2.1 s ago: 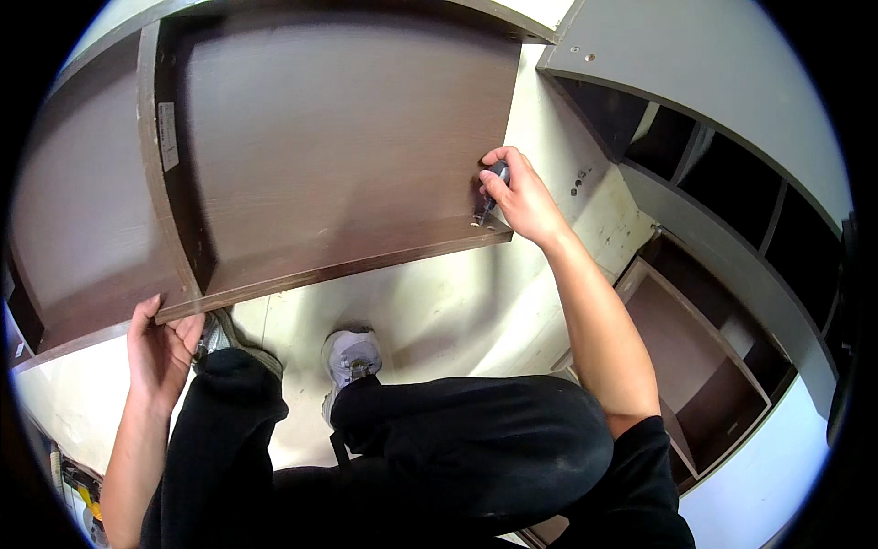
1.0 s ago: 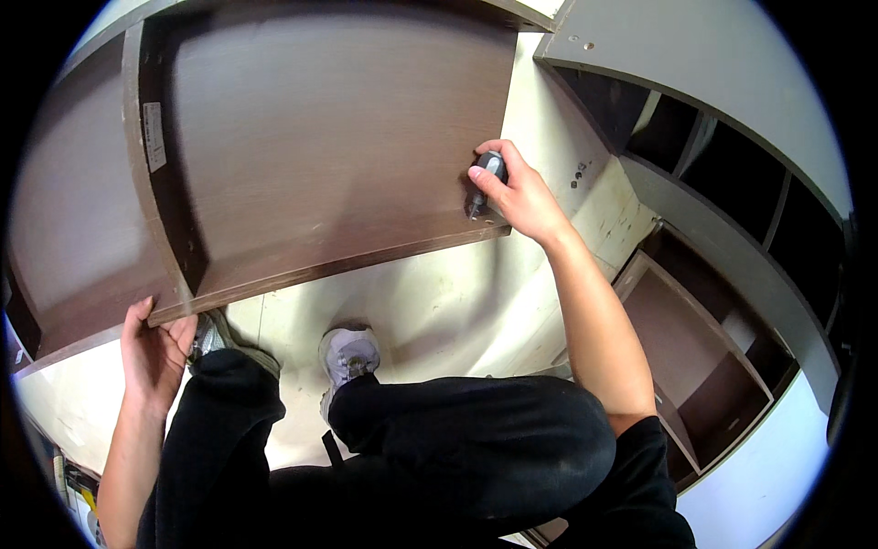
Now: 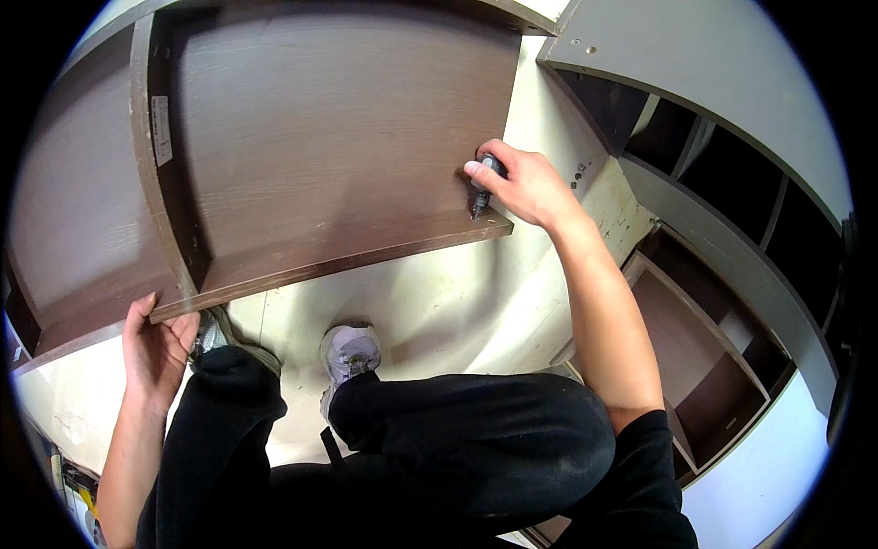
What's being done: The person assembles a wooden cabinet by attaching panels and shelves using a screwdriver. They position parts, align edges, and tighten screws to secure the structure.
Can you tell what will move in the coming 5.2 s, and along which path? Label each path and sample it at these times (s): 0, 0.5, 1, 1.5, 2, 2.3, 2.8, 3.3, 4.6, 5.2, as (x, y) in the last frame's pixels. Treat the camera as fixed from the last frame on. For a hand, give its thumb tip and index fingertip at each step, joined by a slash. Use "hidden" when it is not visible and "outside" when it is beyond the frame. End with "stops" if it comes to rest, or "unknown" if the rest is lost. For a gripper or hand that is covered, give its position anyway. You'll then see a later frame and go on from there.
stubby black and gray screwdriver: (487, 176) (483, 179) (483, 176) (491, 179) (492, 178) (484, 178) (482, 187) (479, 180) (491, 175) (527, 237)
right hand: (472, 172)/(486, 160) (473, 179)/(475, 163) (466, 174)/(485, 166) (477, 165)/(501, 167) (489, 172)/(498, 166) (472, 171)/(493, 165) (482, 183)/(471, 176) (479, 185)/(471, 158) (483, 158)/(502, 160) (489, 210)/(487, 209)

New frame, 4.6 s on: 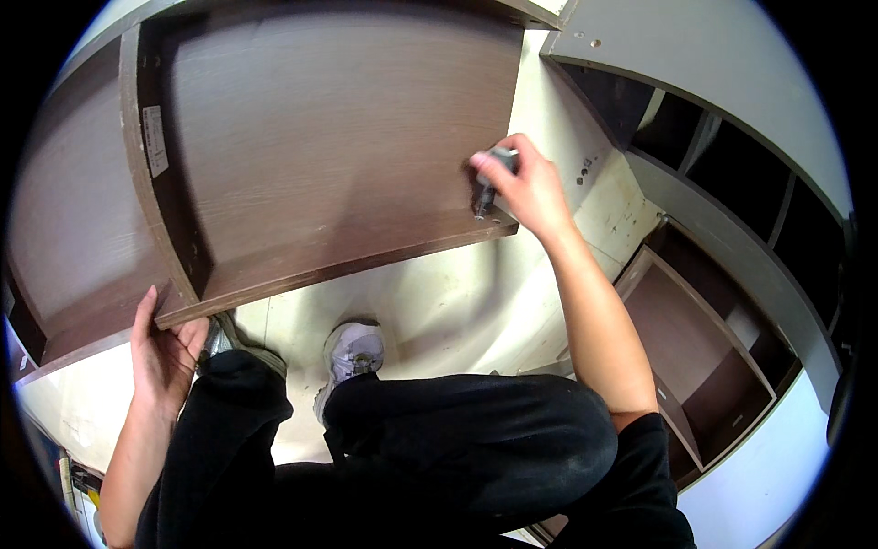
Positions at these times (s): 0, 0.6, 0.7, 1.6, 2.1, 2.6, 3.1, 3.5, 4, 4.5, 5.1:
stubby black and gray screwdriver: (494, 173) (531, 234) (528, 235) (458, 177) (122, 261) (172, 246) (179, 261) (159, 267) (180, 386) (225, 366) (288, 339)
long brown cabinet frame with dividers: (219, 170) (218, 172) (213, 175) (115, 201) (77, 205) stops
left hand: (155, 289)/(181, 291) (157, 293)/(179, 293) (154, 298)/(177, 297) (163, 294)/(185, 297) (161, 296)/(194, 284) (163, 301)/(195, 290) (164, 300)/(191, 290) (156, 302)/(189, 290) (149, 310)/(183, 303) (141, 227)/(134, 205) (175, 317)/(156, 261)
right hand: (485, 156)/(505, 157) (493, 208)/(491, 206) (493, 209)/(489, 205) (450, 202)/(404, 158) (125, 273)/(120, 247) (165, 255)/(173, 231) (158, 263)/(184, 228) (151, 274)/(159, 237) (173, 410)/(201, 379) (346, 367)/(358, 347) (261, 364)/(289, 336)

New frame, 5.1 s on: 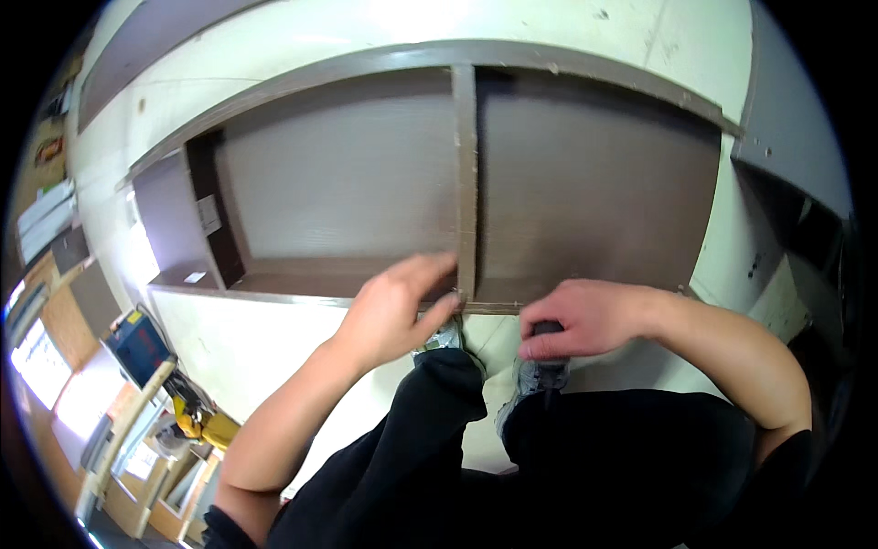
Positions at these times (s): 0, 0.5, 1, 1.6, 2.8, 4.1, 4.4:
stubby black and gray screwdriver: (547, 346) (457, 293) outside hidden hidden outside outside
left hand: (448, 303)/(442, 254) (244, 396)/(235, 368) unknown
right hand: (525, 357)/(542, 345) (409, 292)/(450, 274) unknown

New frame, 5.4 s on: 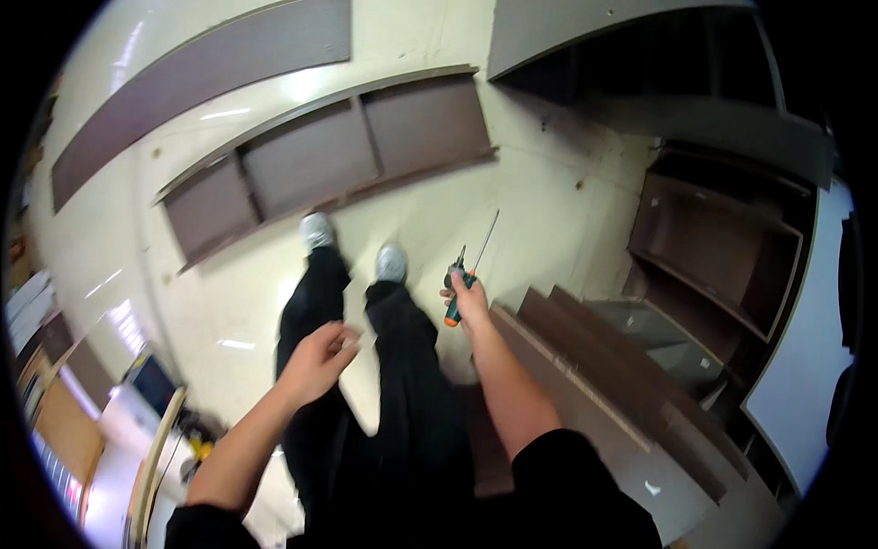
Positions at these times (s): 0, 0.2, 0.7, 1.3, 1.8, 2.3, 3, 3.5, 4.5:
stubby black and gray screwdriver: (456, 272) (475, 225) (468, 199) (475, 202) stops
long green and orange screwdriver: (466, 284) (483, 233) (482, 206) (444, 127) (364, 125) (370, 130) (366, 131) stops
left hand: (354, 349)/(356, 334) (324, 245)/(324, 237) (345, 207)/(349, 195) (354, 203)/(356, 190) (355, 204)/(356, 192) (361, 194)/(362, 185) (369, 120)/(373, 122) (366, 117)/(371, 123) (361, 106)/(364, 109)
right hand: (457, 273)/(454, 277) (478, 219)/(475, 225) (479, 196)/(477, 203) (454, 142)/(443, 118) (349, 104)/(358, 90) (357, 108)/(367, 99) (349, 108)/(357, 102) (343, 106)/(361, 99) (342, 110)/(351, 106)

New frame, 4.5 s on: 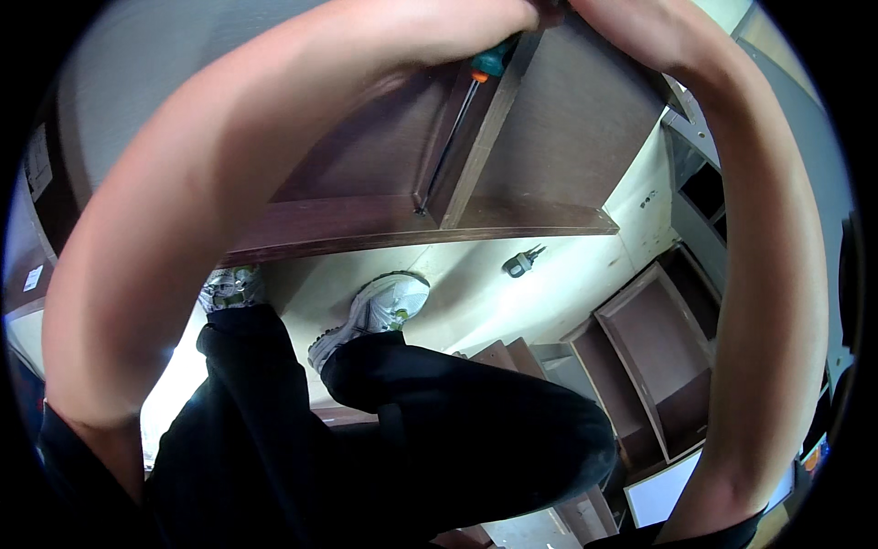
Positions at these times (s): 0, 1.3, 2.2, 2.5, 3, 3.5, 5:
long green and orange screwdriver: (484, 66) (483, 58) (342, 25) (306, 46) (289, 54) (282, 59) (431, 158)
left hand: (575, 4)/(540, 6) (536, 17)/(532, 20) outside outside/(351, 6) outside/(332, 20) outside/(330, 15) (469, 73)/(477, 10)
right hand: outside (489, 225)/(485, 195) (473, 232)/(470, 209) (470, 229)/(469, 212) (462, 231)/(460, 213) (458, 227)/(457, 228) (423, 272)/(410, 258)

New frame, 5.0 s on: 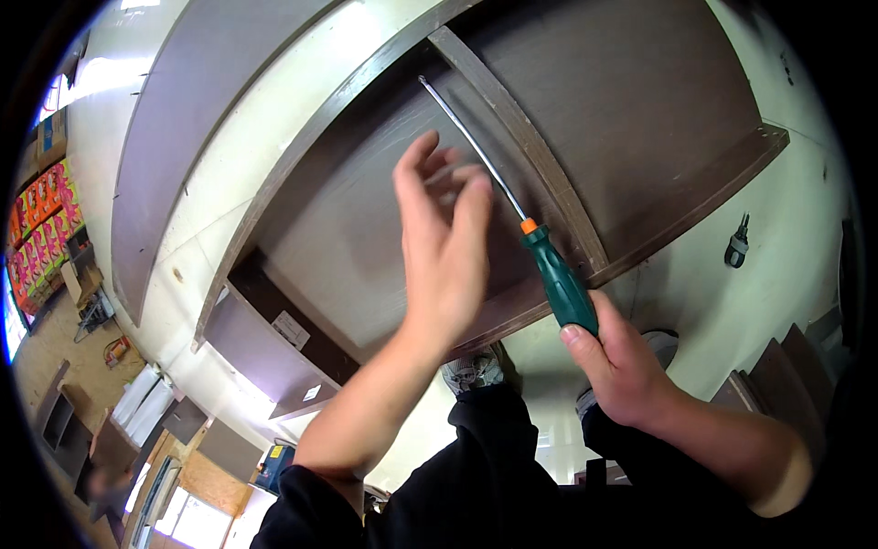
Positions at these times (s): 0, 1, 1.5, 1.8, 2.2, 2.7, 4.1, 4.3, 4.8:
long green and orange screwdriver: (534, 236) (537, 185) (539, 181) (536, 182) (529, 186) (525, 225) (333, 319) (330, 321) (320, 330)
left hand: (477, 181)/(443, 135) (485, 94)/(487, 112) (526, 130)/(512, 152) (555, 192)/(546, 200) (555, 200)/(542, 191) (558, 238)/(524, 230) (338, 310)/(334, 297) (338, 311)/(335, 296) (330, 331)/(319, 311)
right hand: (565, 329)/(568, 317) (575, 266)/(573, 278) (571, 268)/(593, 254) (573, 267)/(587, 248) (563, 269)/(566, 253) (537, 312)/(543, 293) (361, 362)/(379, 346) (360, 365)/(380, 352) (352, 374)/(359, 366)

